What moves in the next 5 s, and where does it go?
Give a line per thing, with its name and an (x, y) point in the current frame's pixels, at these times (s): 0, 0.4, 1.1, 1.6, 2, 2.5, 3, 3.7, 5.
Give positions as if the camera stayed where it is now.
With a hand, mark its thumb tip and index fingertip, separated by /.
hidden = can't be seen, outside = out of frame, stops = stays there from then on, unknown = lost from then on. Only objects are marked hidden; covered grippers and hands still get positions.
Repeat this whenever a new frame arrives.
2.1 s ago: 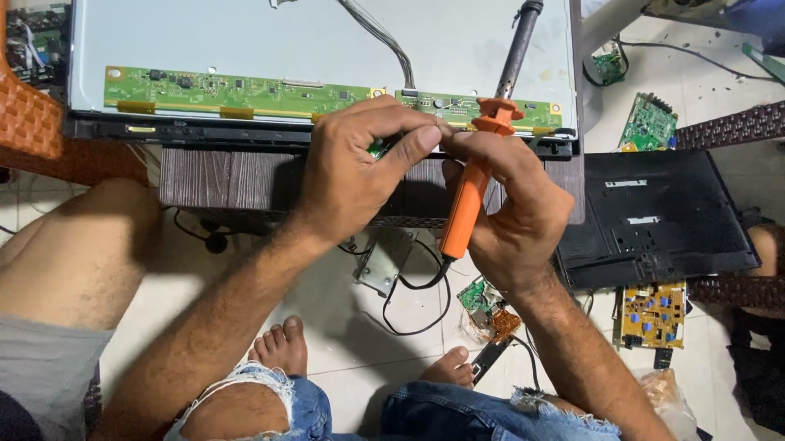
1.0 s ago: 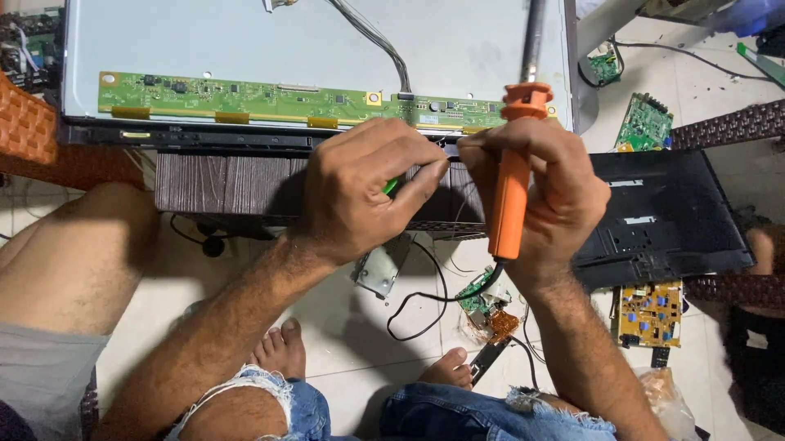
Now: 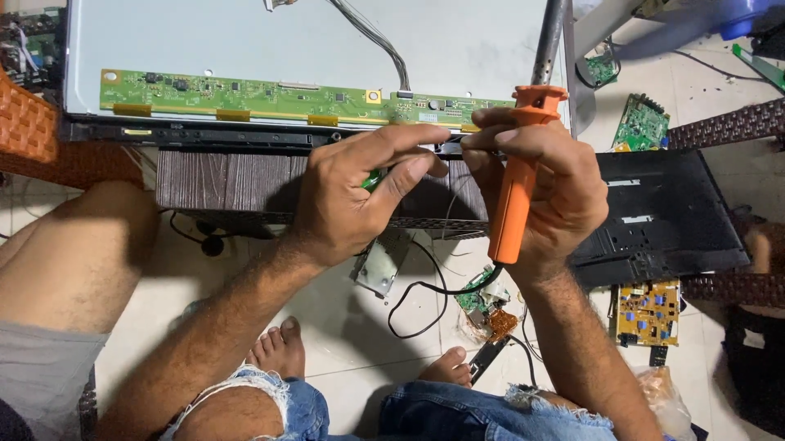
orange soldering iron: (532, 125) (536, 124) (530, 121) (521, 115) (497, 104) (535, 79) (548, 127) (557, 114) (536, 96)
thin white wire: hidden hidden hidden hidden hidden (425, 144) (426, 134) (434, 127) (430, 127)
left hand: (423, 164)/(437, 131) (424, 161)/(438, 140) (420, 160)/(433, 150) (430, 152)/(451, 136) (429, 153)/(430, 139) (405, 124)/(403, 121) (399, 113)/(398, 106) (387, 104)/(391, 115) (378, 106)/(388, 118)
right hand: (476, 150)/(505, 146) (458, 160)/(507, 141) (452, 162)/(502, 136) (461, 152)/(505, 132) (464, 134)/(484, 118) (513, 117)/(523, 79) (547, 152)/(533, 110) (573, 110)/(566, 104) (557, 74)/(543, 90)

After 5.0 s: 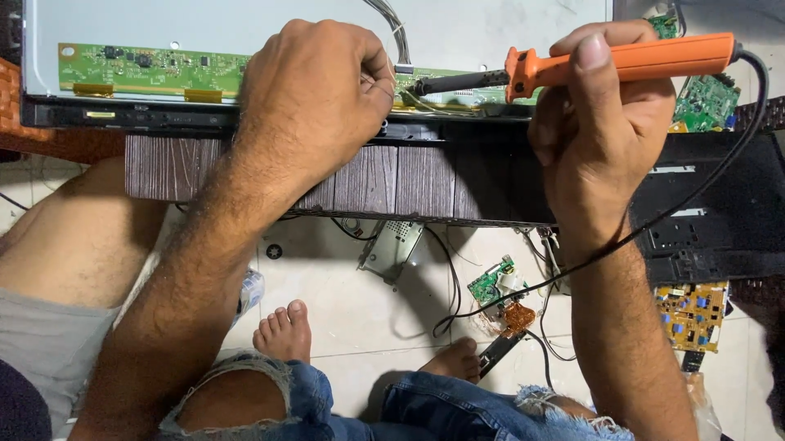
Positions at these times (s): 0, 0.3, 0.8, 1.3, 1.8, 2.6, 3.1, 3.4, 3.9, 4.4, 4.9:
orange soldering iron: (562, 71) (554, 71) (554, 72) (555, 71) (551, 71) (553, 71) (553, 73) (552, 74) (554, 75) (549, 74) (524, 69)
left hand: (370, 82)/(382, 97) (372, 82)/(382, 96) (368, 87)/(381, 91) (366, 86)/(380, 90) (370, 89)/(376, 94) (375, 84)/(385, 91) (380, 86)/(380, 93) (387, 89)/(386, 92) (376, 87)/(382, 92) (388, 86)/(378, 92) (382, 80)/(380, 85)
right hand: (591, 42)/(572, 63) (583, 42)/(567, 67) (584, 44)/(566, 65) (585, 44)/(567, 65) (583, 44)/(565, 64) (585, 44)/(567, 64) (586, 43)/(564, 65) (583, 48)/(565, 65) (587, 45)/(567, 65) (580, 47)/(565, 66) (464, 101)/(531, 64)

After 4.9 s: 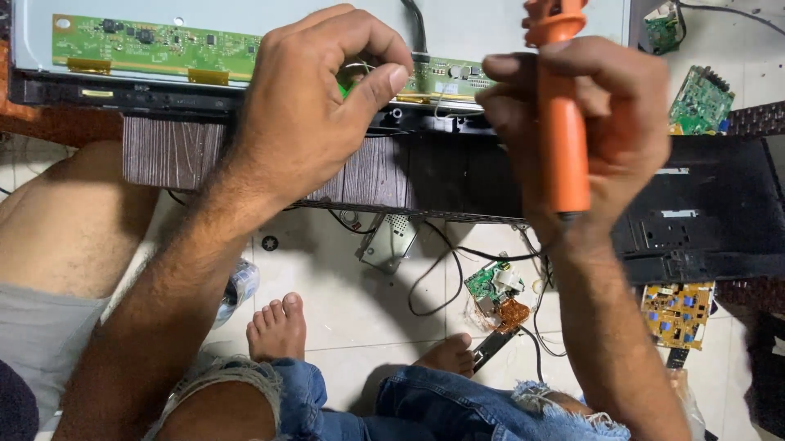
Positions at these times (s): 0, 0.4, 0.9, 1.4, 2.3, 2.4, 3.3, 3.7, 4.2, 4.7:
orange soldering iron: (557, 61) (487, 69) (542, 55) (618, 100) (596, 98) (593, 100) (573, 103) (571, 104) (574, 101) (566, 102)
green solder wire spool: (346, 88) (358, 102) (358, 102) hidden hidden hidden hidden hidden hidden hidden
thin white wire: (444, 113) (423, 132) (461, 145) (441, 106) stops
left hand: (402, 67)/(400, 73) (415, 82)/(409, 83) (403, 85)/(400, 87) (395, 70)/(387, 79) (386, 64)/(392, 82) (386, 64)/(393, 81) (398, 60)/(390, 75) (395, 64)/(386, 80) (404, 67)/(388, 76) (405, 64)/(384, 79)
right hand: (488, 93)/(566, 56) (441, 106)/(473, 78) (531, 72)/(542, 52) (631, 113)/(633, 80) (624, 92)/(609, 85) (622, 93)/(605, 87) (597, 98)/(588, 90) (594, 98)/(584, 90) (601, 95)/(588, 88) (591, 98)/(582, 90)

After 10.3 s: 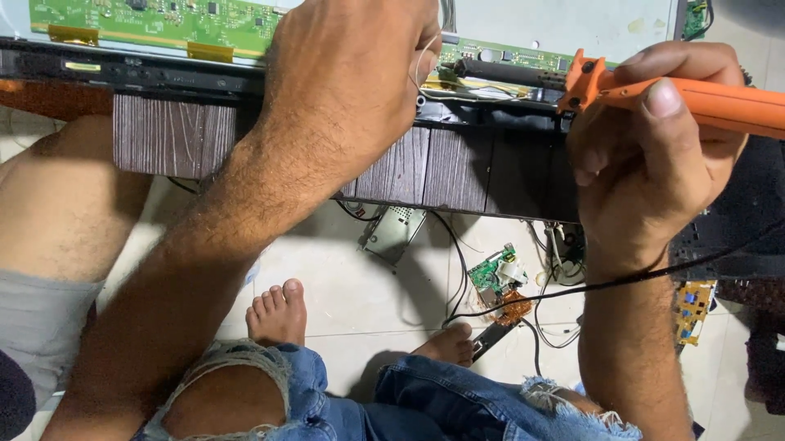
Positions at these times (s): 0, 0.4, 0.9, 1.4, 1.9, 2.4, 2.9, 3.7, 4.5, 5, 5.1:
orange soldering iron: (622, 93) (622, 95) (619, 97) (622, 100) (686, 94) (609, 80) (502, 90) stops
thin white wire: (460, 97) (460, 97) (460, 97) (460, 97) (460, 97) (460, 97) (446, 95) (441, 93) stops
left hand: (431, 53)/(415, 51) (434, 61)/(414, 58) (424, 57)/(411, 58) (426, 59)/(411, 58) (428, 59)/(414, 57) (433, 58)/(414, 56) (433, 54)/(414, 60) (431, 43)/(414, 57) (411, 47)/(414, 57) (419, 43)/(415, 53) (422, 44)/(413, 58)
right hand: (659, 85)/(633, 78) (659, 87)/(635, 81) (657, 90)/(634, 84) (660, 93)/(636, 87) (726, 95)/(704, 84) (560, 139)/(603, 99) (458, 143)/(472, 104) (460, 144)/(471, 109) stops

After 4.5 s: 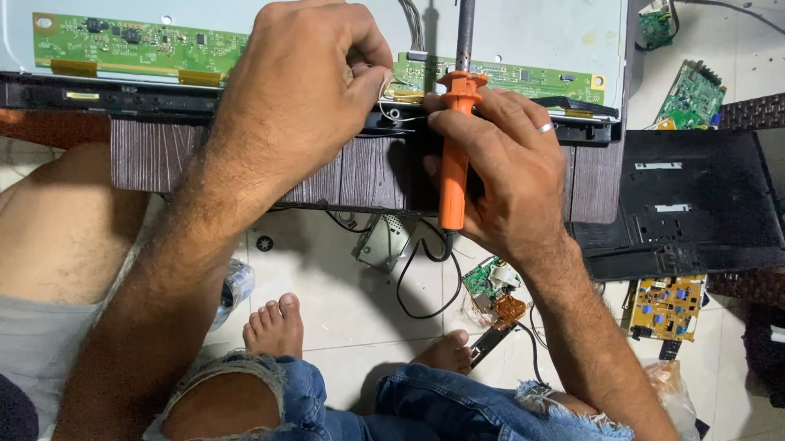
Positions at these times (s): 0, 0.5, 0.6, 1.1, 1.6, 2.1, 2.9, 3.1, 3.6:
orange soldering iron: (459, 104) (458, 103) (459, 103) (464, 103) (604, 108) (567, 134) (538, 130) stops
thin white wire: (408, 104) (407, 104) (407, 103) (413, 116) (429, 112) stops
left hand: (378, 67)/(381, 76) (385, 63)/(382, 72) (388, 64)/(381, 76) (398, 55)/(387, 64) (399, 52)/(385, 68) (380, 41)/(379, 67) (365, 47)/(366, 63) (369, 48)/(373, 64) (372, 42)/(374, 64)
right hand: (426, 152)/(433, 119) (427, 152)/(434, 119) (427, 150)/(433, 120) (429, 161)/(440, 118) (599, 164)/(630, 104) (616, 152)/(586, 130) (586, 142)/(558, 126) stops

